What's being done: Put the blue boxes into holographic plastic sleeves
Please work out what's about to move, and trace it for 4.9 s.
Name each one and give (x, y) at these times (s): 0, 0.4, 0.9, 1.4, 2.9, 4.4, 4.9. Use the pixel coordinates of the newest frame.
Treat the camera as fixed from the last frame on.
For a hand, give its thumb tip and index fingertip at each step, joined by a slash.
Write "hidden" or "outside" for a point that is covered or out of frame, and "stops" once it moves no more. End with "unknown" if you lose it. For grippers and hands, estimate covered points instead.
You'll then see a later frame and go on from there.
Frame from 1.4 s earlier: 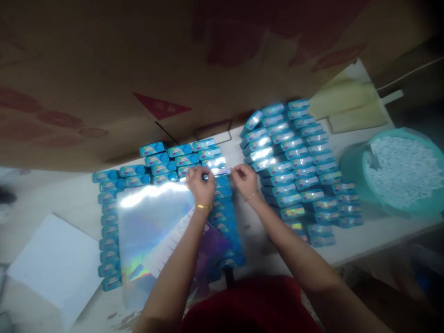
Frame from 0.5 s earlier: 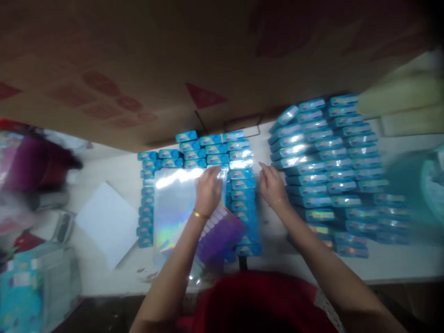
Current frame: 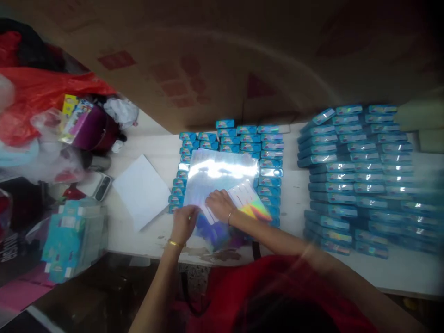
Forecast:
holographic sticker sheet: (229, 215) (225, 216) (223, 216) (223, 216) (225, 215) (219, 213) (219, 213)
holographic sticker strip: hidden hidden (210, 199) (274, 160) stops
holographic sticker strip: hidden hidden hidden hidden hidden (272, 181) (281, 168)
left hand: (199, 210)/(201, 210) (205, 212)/(209, 208) (200, 199)/(196, 203) (265, 161)/(263, 164) (199, 201)/(198, 197) (258, 181)/(256, 183) (272, 168)/(271, 170)
right hand: (206, 203)/(208, 206) (212, 193)/(214, 198) (223, 197)/(218, 201) (287, 161)/(286, 167) (222, 193)/(220, 189) (281, 181)/(282, 189) (290, 169)/(288, 174)

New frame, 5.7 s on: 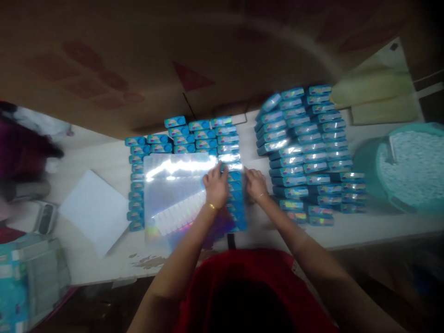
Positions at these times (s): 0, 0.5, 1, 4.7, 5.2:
holographic sticker sheet: (189, 220) (193, 224) (186, 263) (177, 312) (175, 242)
left hand: (224, 181)/(226, 169) (168, 248)/(162, 242) (119, 313)/(127, 301) unknown
right hand: (249, 178)/(242, 169) (213, 224)/(217, 211) (216, 282)/(221, 248) (241, 277)/(240, 279) (186, 215)/(193, 221)

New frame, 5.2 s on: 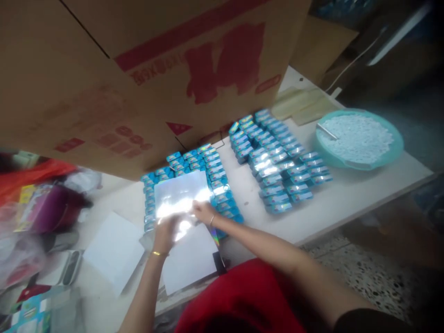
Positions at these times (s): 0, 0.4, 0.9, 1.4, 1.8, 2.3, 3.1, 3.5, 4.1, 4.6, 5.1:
holographic sticker sheet: (186, 248) (191, 231) (187, 229) (182, 231) (182, 231) (182, 231) (182, 231) (182, 231) (192, 234) (195, 234) (186, 233)
holographic sticker strip: hidden hidden hidden (209, 194) (225, 186) (225, 183) stops
left hand: (181, 218)/(180, 215) (190, 197)/(192, 196) (195, 205)/(197, 203) (198, 189)/(195, 194) (216, 178)/(213, 183) (218, 176)/(216, 181) (218, 181)/(216, 179) (214, 183)/(217, 178) (186, 205)/(187, 204) (189, 206)/(189, 206) (199, 186)/(196, 191)
right hand: (189, 210)/(194, 214) (195, 192)/(202, 198) (195, 191)/(201, 196) (211, 183)/(212, 190) (229, 173)/(229, 181) (228, 174)/(230, 179) (233, 179)/(231, 176) (234, 182)/(228, 176) (196, 196)/(197, 200) (198, 194)/(199, 199) (213, 184)/(213, 189)

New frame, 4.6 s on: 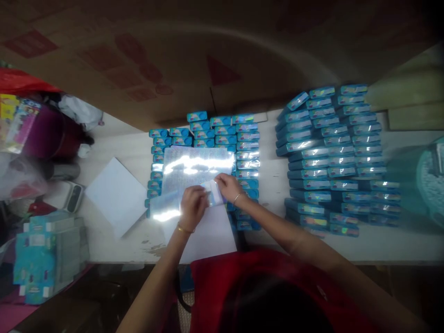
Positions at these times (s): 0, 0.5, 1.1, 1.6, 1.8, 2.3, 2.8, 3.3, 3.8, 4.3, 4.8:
holographic sticker sheet: (200, 220) (191, 216) (191, 216) (191, 216) (191, 216) (191, 216) (198, 222) (202, 217) (204, 212) (196, 213) (196, 213)
holographic sticker strip: hidden (237, 183) (256, 185) (252, 182) (251, 181) stops
holographic sticker strip: hidden hidden hidden hidden hidden hidden hidden hidden (205, 199) (259, 193) (255, 192)
left hand: (204, 197)/(204, 196) (230, 184)/(223, 188) (253, 181)/(246, 186) (246, 182)/(246, 185) (245, 182)/(245, 185) (248, 193)/(254, 184) (198, 195)/(194, 193) (203, 190)/(207, 185) (201, 199)/(193, 202) (251, 193)/(247, 197) (247, 192)/(247, 195)
right hand: (216, 180)/(215, 185) (248, 186)/(243, 189) (269, 181)/(266, 188) (265, 180)/(262, 184) (264, 181)/(261, 182) (266, 192)/(258, 179) (215, 191)/(217, 175) (213, 184)/(223, 192) (223, 178)/(220, 176) (268, 193)/(268, 198) (264, 192)/(262, 196)

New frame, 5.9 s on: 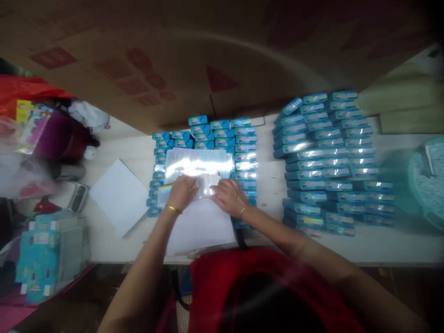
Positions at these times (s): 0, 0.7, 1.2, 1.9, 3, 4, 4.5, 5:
holographic sticker sheet: (200, 211) (201, 212) (203, 215) (195, 212) (195, 212) (201, 213) (205, 217) (206, 221)
holographic sticker strip: hidden hidden hidden (253, 212) (249, 203) stops
right hand: (209, 196)/(207, 189) (212, 199)/(208, 190) (212, 198)/(207, 190) (263, 212)/(263, 217) (265, 215)/(256, 202) (212, 199)/(205, 191) (214, 197)/(205, 191) (237, 222)/(231, 210)

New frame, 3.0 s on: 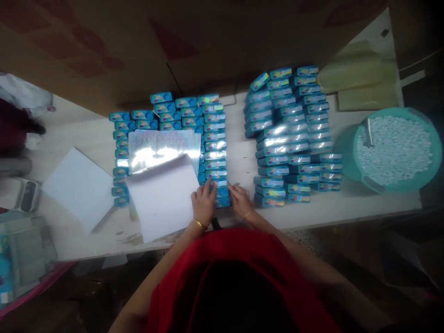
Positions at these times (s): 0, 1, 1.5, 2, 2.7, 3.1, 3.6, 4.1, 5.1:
holographic sticker sheet: (162, 196) (170, 198) (172, 201) (164, 202) (176, 198) stops
holographic sticker strip: hidden hidden hidden (185, 195) (178, 170) (176, 168) (176, 170) (173, 174) (174, 174)
left hand: (212, 196)/(217, 185) (161, 172)/(165, 166) (162, 193)/(166, 187) (169, 191)/(166, 192) (177, 172)/(178, 168) (174, 166)/(172, 164) (174, 163)/(171, 163) (173, 165)/(171, 160) (173, 163)/(159, 151)
right hand: (234, 194)/(227, 183) (182, 183)/(174, 176) (182, 181)/(173, 176) (198, 200)/(194, 190) (180, 173)/(179, 178) (182, 172)/(174, 169) (182, 172)/(177, 171) (176, 180)/(177, 173) (173, 183)/(177, 174)

